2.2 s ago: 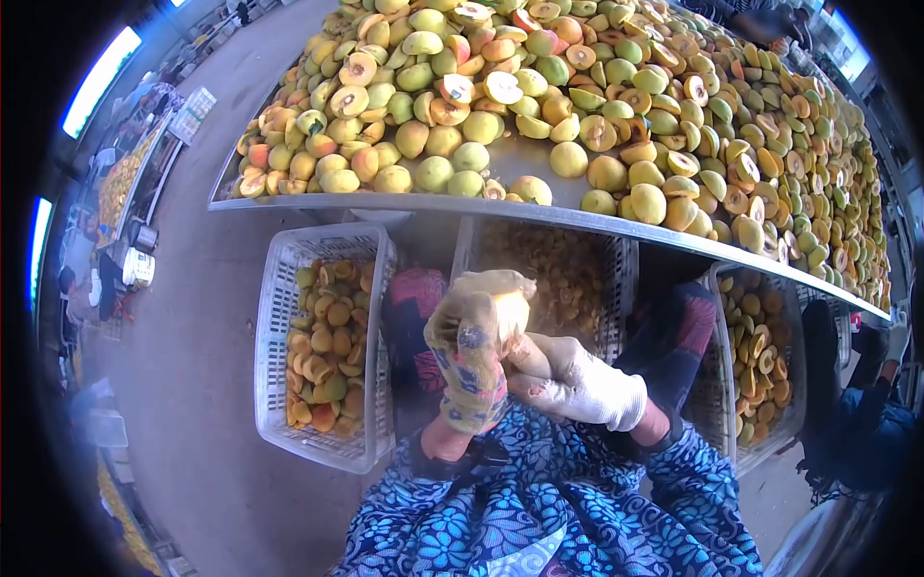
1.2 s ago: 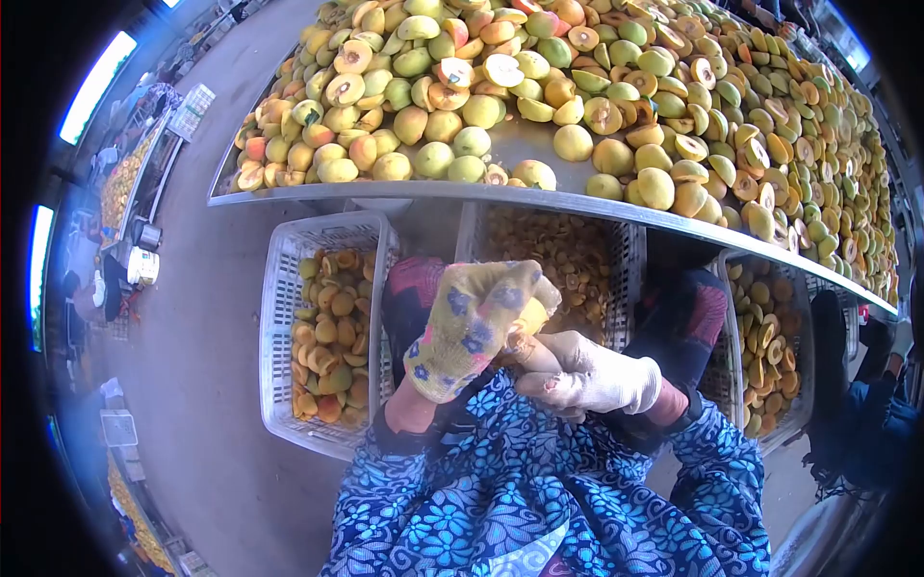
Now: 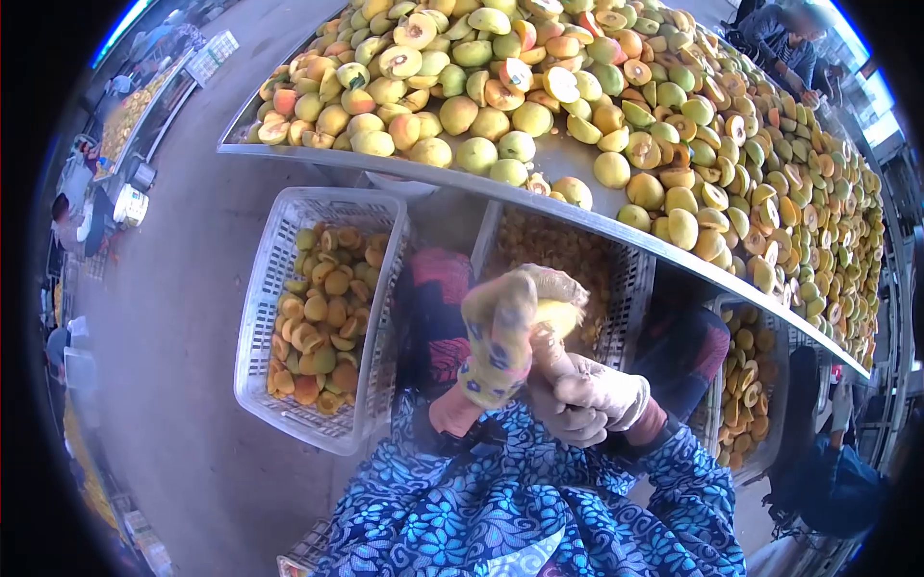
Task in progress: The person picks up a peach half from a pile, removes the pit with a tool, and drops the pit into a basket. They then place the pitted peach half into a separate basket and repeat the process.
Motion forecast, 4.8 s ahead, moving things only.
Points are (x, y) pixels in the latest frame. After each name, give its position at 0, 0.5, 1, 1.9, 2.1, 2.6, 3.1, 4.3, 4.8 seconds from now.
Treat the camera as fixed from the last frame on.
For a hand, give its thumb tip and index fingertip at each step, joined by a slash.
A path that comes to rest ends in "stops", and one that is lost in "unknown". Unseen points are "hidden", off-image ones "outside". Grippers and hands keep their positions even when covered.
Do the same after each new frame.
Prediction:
pitting tool with wooden handle and metal loop: (550, 355) (537, 323) (542, 323) (549, 324) (570, 306) (580, 290) (595, 317) (569, 333) (570, 342)
yellow peach half: (554, 317) (544, 286) (322, 266) hidden hidden hidden hidden hidden hidden
yellow peach half with red blush: (403, 131) (403, 131) (403, 131) (421, 108) (435, 184) (527, 312) (513, 304) (576, 300) (496, 286)
left hand: (525, 289)/(562, 291) (528, 215)/(568, 264) (338, 264)/(324, 244) (398, 102)/(414, 84) (408, 155)/(446, 140) (491, 299)/(543, 255) (501, 279)/(526, 261) (573, 263)/(591, 287) (599, 277)/(584, 303)
right hand: (570, 381)/(576, 412) (562, 361)/(549, 374) (547, 375)/(553, 359) (547, 345)/(553, 343) (561, 335)/(565, 319) (545, 326)/(563, 278) (577, 364)/(559, 329) (558, 365)/(543, 353) (570, 362)/(572, 386)

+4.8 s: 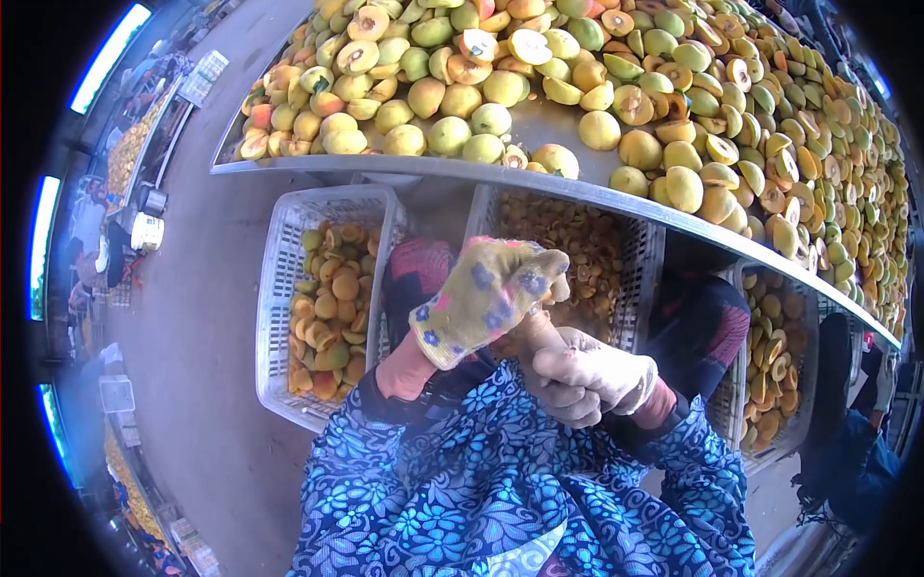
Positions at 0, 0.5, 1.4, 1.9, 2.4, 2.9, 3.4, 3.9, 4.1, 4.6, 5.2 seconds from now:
pitting tool with wooden handle and metal loop: (540, 333) (575, 290) (548, 297) (543, 308) (574, 278) (593, 284) (568, 325) (572, 293) (554, 323) (533, 308) (583, 268)
yellow peach half with red blush: (447, 280) (388, 273) hidden hidden hidden hidden hidden hidden hidden hidden hidden
yellow peach half: (404, 141) (404, 141) (361, 151) (463, 273) (527, 317) (534, 315) (536, 364) (447, 301) (469, 302) (488, 321) (511, 411)
left hand: (562, 259)/(553, 289) (379, 233)/(406, 257) (287, 127)/(366, 99) (400, 234)/(458, 215) (487, 331)/(534, 276) (568, 385)/(538, 272) (550, 403)/(553, 338) (366, 259)/(456, 256) (394, 257)/(478, 260) (496, 318)/(497, 293) (510, 411)/(525, 382)
right hand: (538, 358)/(547, 382) (582, 307)/(601, 307) (536, 324)/(547, 317) (504, 347)/(519, 312) (547, 321)/(536, 308) (562, 322)/(545, 304) (555, 373)/(535, 337) (575, 329)/(584, 302) (541, 363)/(551, 332) (531, 344)/(549, 313) (595, 286)/(614, 280)

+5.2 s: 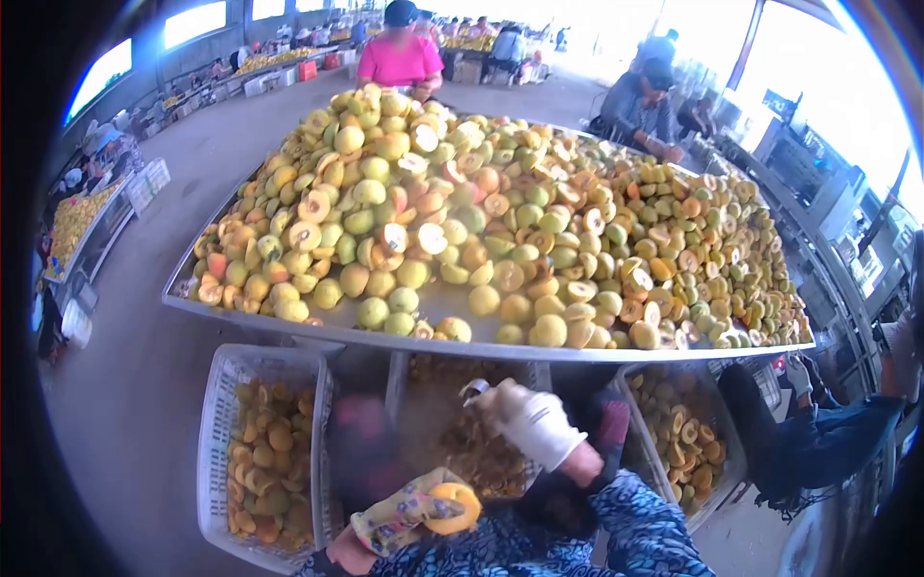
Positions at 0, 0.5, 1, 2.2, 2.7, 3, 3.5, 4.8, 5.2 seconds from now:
pitting tool with wooden handle and metal loop: (482, 398) (437, 456) (440, 452) (467, 459) (461, 460) (476, 482) (479, 472) (449, 447) (451, 435)
yellow peach half: (452, 508) (403, 430) (421, 429) (461, 436) (466, 434) (496, 459) (481, 452) hidden hidden
left hand: (451, 499)/(457, 482) (361, 406)/(408, 397) (408, 427)/(420, 409) (466, 413)/(474, 425) (468, 412)/(471, 426) (506, 424)/(495, 449) (477, 425)/(490, 439) (248, 388)/(235, 371) (378, 316)/(372, 295)
right hand: (493, 409)/(506, 402) (427, 477)/(437, 465) (428, 470)/(425, 463) (461, 472)/(478, 492) (460, 478)/(456, 489) (483, 491)/(468, 509) (492, 476)/(495, 504) (450, 461)/(457, 452) (462, 491)/(465, 479)

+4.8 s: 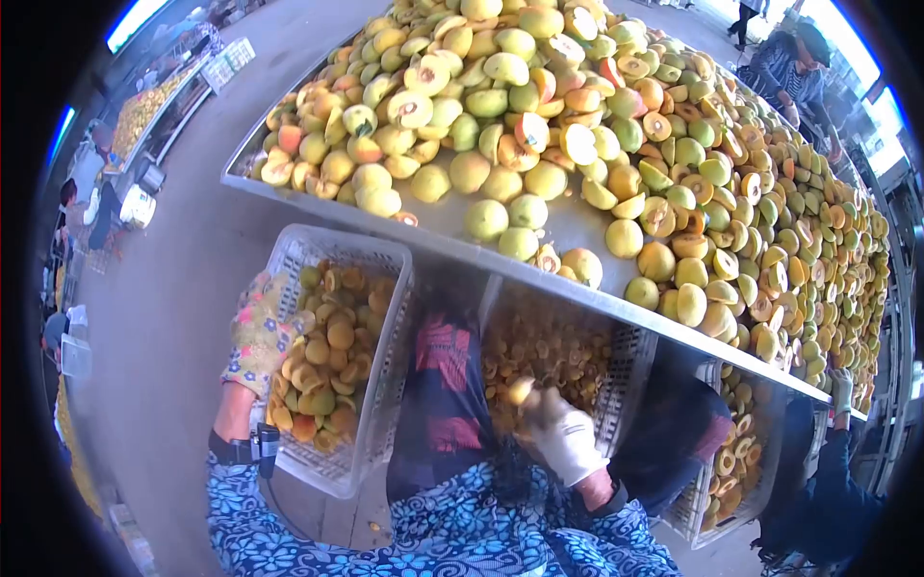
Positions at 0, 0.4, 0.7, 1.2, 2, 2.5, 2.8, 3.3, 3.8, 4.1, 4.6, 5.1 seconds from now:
pitting tool with wooden handle and metal loop: (534, 402) (543, 396) (554, 389) (551, 429) (549, 449) (552, 463) (571, 449) (562, 453) (552, 457) (555, 454) (559, 454) (563, 455)
yellow-green peach half: (487, 219) (487, 219) (487, 219) (491, 220) (522, 428) (555, 425) (539, 432) (545, 436) (543, 448) (558, 446) (565, 446) hidden
left hand: (305, 302)/(291, 278) (494, 229)/(490, 200) (458, 198)/(457, 170) (494, 235)/(486, 198) (489, 392)/(545, 381) (569, 426)/(571, 416) (522, 388)/(564, 402) (567, 433)/(569, 416) (527, 460)/(547, 392) (562, 410)/(582, 417) (570, 418)/(581, 426) (591, 410)/(587, 407)
right hand: (530, 419)/(541, 410) (526, 442)/(531, 427) (547, 414)/(547, 401) (539, 452)/(544, 438) (527, 481)/(542, 455) (552, 481)/(552, 447) (563, 477)/(568, 452) (557, 472)/(555, 452) (546, 483)/(539, 467) (547, 488)/(535, 474) (549, 491)/(544, 483) (553, 479)/(570, 496)

